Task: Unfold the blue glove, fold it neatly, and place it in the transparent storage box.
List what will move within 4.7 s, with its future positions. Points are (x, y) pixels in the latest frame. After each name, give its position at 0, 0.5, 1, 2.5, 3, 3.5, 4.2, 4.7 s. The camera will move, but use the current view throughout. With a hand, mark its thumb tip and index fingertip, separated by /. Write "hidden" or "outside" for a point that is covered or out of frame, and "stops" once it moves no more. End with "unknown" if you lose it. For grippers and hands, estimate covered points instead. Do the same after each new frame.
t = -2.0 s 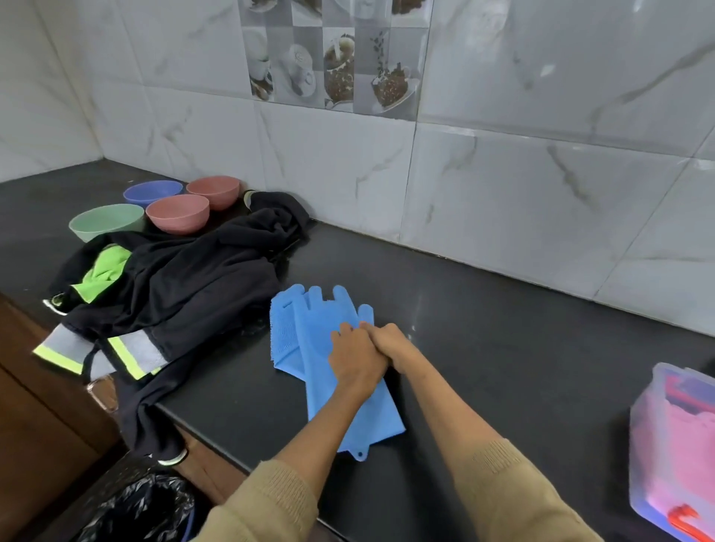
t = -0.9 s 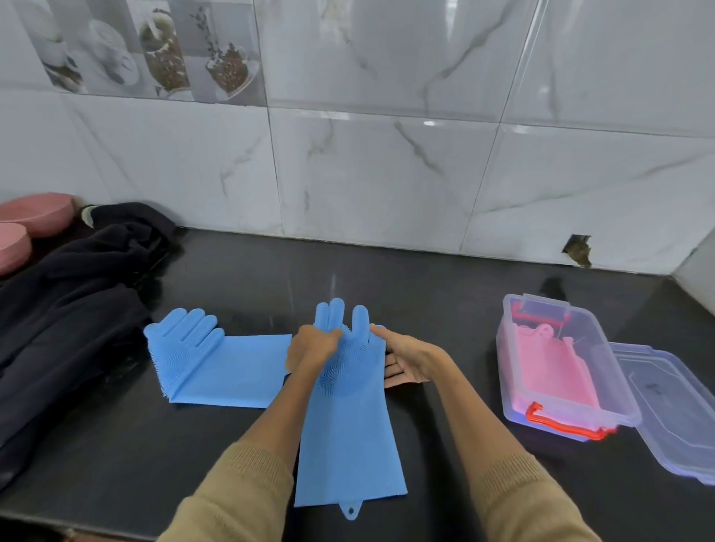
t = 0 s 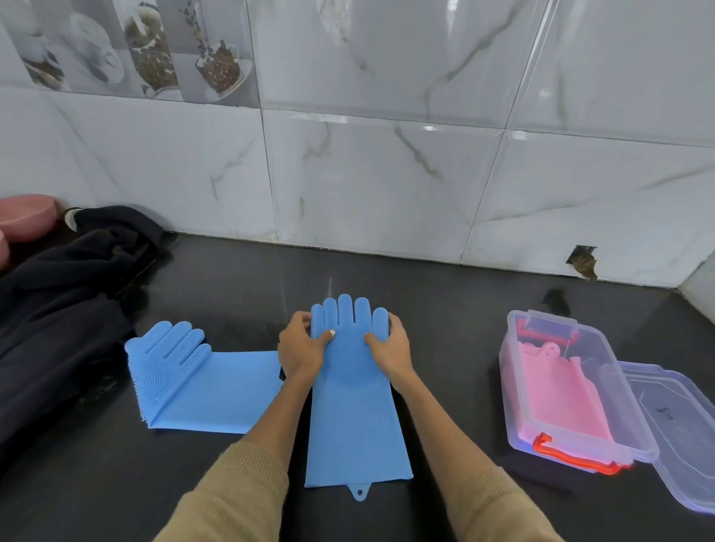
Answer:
blue silicone glove: (354, 397) (341, 388) (324, 374) (315, 357) stops
blue silicone glove: (195, 386) (195, 386) (195, 386) (261, 284) (299, 326) (384, 340) (417, 371) (415, 378)
left hand: (333, 329)/(314, 319) (317, 315)/(315, 310) (311, 304)/(311, 299) (229, 282)/(262, 285) unknown
right hand: (369, 334)/(380, 314) (370, 332)/(384, 311) (357, 321)/(367, 302) (233, 235)/(248, 250) (336, 243)/(334, 270) (419, 273)/(397, 277) (428, 334)/(435, 316) (444, 342)/(453, 333)

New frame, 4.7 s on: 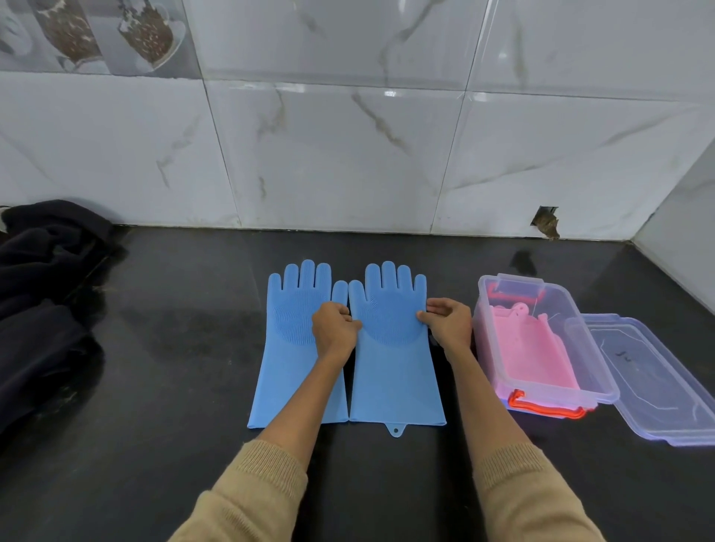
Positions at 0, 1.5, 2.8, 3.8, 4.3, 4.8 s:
blue silicone glove: (296, 349) (295, 346) (393, 349) (383, 371) (374, 369) (375, 367)
left hand: (353, 321)/(353, 320) (298, 309)/(291, 308) (351, 330)/(352, 336) (342, 344)/(333, 345) (339, 343)/(328, 351) (336, 341)/(326, 350)
right hand: (419, 313)/(427, 303) (305, 300)/(316, 307) (420, 331)/(424, 332) (405, 337)/(416, 349) (399, 347)/(399, 345) (398, 341)/(401, 342)

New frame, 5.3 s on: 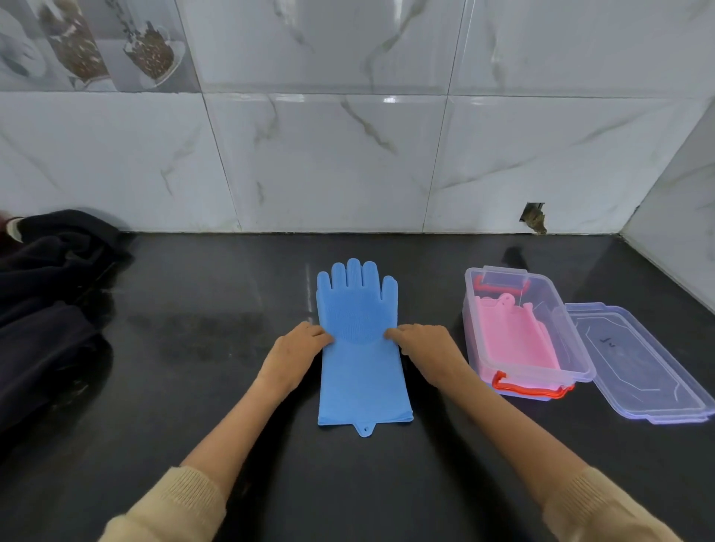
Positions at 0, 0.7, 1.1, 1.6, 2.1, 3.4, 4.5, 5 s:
blue silicone glove: (361, 349) (356, 331) (359, 321) (362, 305) (358, 305) (354, 301) (503, 285) (485, 307)
blue silicone glove: hidden (351, 356) (360, 347) (359, 303) (355, 299) (352, 296) (512, 293) (492, 315)
transparent storage box with red buckles: (523, 333) (523, 333) (523, 333) (523, 333) (523, 333) (523, 333) (523, 333) (485, 355)
left hand: (316, 348)/(335, 330) (318, 353)/(339, 338) (330, 330)/(325, 331) (332, 294)/(318, 309) (322, 287)/(316, 293) (331, 280)/(314, 294) (493, 262)/(470, 269) (465, 293)/(447, 280)
right hand: (394, 349)/(387, 335) (386, 334)/(389, 348) (393, 328)/(383, 312) (396, 294)/(397, 311) (388, 292)/(391, 295) (369, 277)/(377, 296) (540, 268)/(554, 278) (514, 291)/(532, 295)

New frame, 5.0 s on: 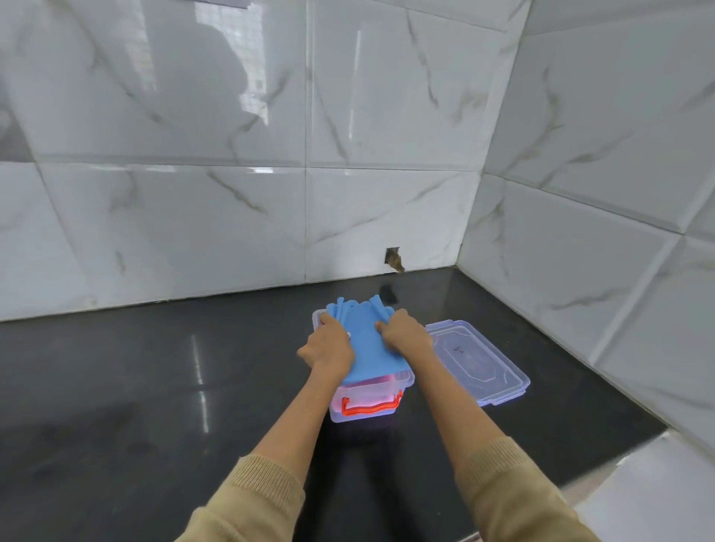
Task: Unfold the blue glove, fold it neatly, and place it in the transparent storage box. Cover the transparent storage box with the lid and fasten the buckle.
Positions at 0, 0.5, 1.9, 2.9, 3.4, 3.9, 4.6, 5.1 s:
blue silicone glove: (366, 341) (250, 347) (237, 344) (227, 339) (240, 361) stops
blue silicone glove: (366, 345) (256, 351) hidden hidden hidden hidden hidden hidden
transparent storage box with red buckles: (366, 382) (264, 390) (247, 375) stops
transparent plastic lid: (473, 361) (473, 361) (473, 361) (473, 361) (473, 361) (473, 361) (448, 347) (351, 328)
left hand: (343, 331)/(326, 322) (232, 341)/(213, 336) (244, 371)/(220, 331) (244, 372)/(221, 332) (269, 317)/(249, 286) (410, 355)/(399, 325) (412, 362)/(398, 335) (243, 309)/(220, 281)
right hand: (380, 321)/(396, 322) (266, 321)/(285, 320) (251, 362)/(255, 320) (235, 366)/(233, 323) (285, 307)/(292, 283) (424, 351)/(439, 333) (429, 359)/(433, 360) (243, 281)/(246, 276)

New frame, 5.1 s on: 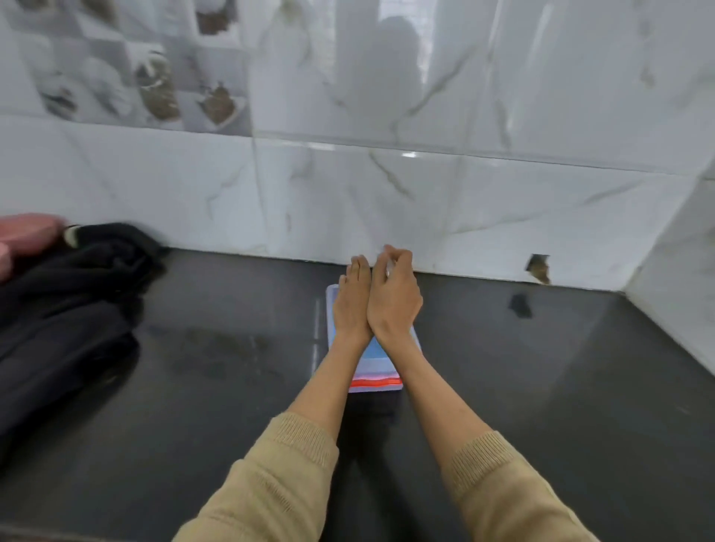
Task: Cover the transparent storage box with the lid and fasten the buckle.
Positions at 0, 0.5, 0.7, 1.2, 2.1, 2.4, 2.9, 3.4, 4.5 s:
transparent storage box with red buckles: (371, 346) (371, 346) (371, 346) (371, 346) (371, 346) (371, 346) (371, 346) (361, 326) (362, 327)
transparent plastic lid: (476, 327) (368, 277) (372, 293) (376, 316) (366, 320) (368, 326) (370, 329) (363, 321) (365, 323)
left hand: (377, 281)/(363, 252) (336, 295)/(322, 277) (335, 311)/(330, 294) (339, 334)/(339, 318) (340, 310)/(326, 302) (339, 297)/(316, 282) (332, 283)/(325, 292) (353, 269)/(337, 290) (347, 272)/(345, 276)
right hand: (385, 255)/(387, 251) (414, 286)/(405, 287) (426, 305)/(414, 308) (428, 331)/(416, 337) (392, 321)/(409, 294) (386, 299)/(396, 276) (391, 276)/(392, 285) (384, 267)/(384, 290) (381, 271)/(382, 281)

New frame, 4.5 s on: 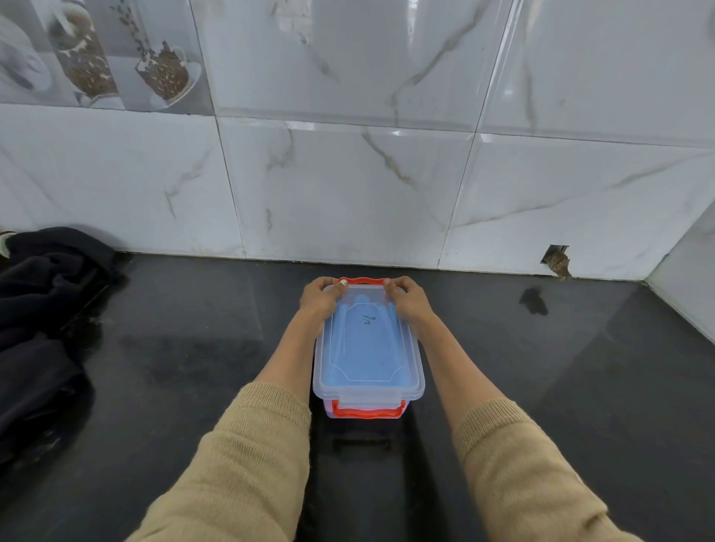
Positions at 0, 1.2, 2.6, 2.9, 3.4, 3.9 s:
transparent storage box with red buckles: (368, 358) (367, 377) (369, 378) (371, 385) stops
left hand: (344, 281)/(341, 285) (326, 331)/(327, 323) (363, 429)/(332, 380) (347, 414)/(338, 386) (343, 400)/(338, 390) (337, 377)/(334, 391)
right hand: (385, 279)/(385, 289) (403, 328)/(399, 313) (390, 427)/(402, 374) (405, 408)/(401, 381) (401, 396)/(400, 387) (411, 384)/(402, 388)

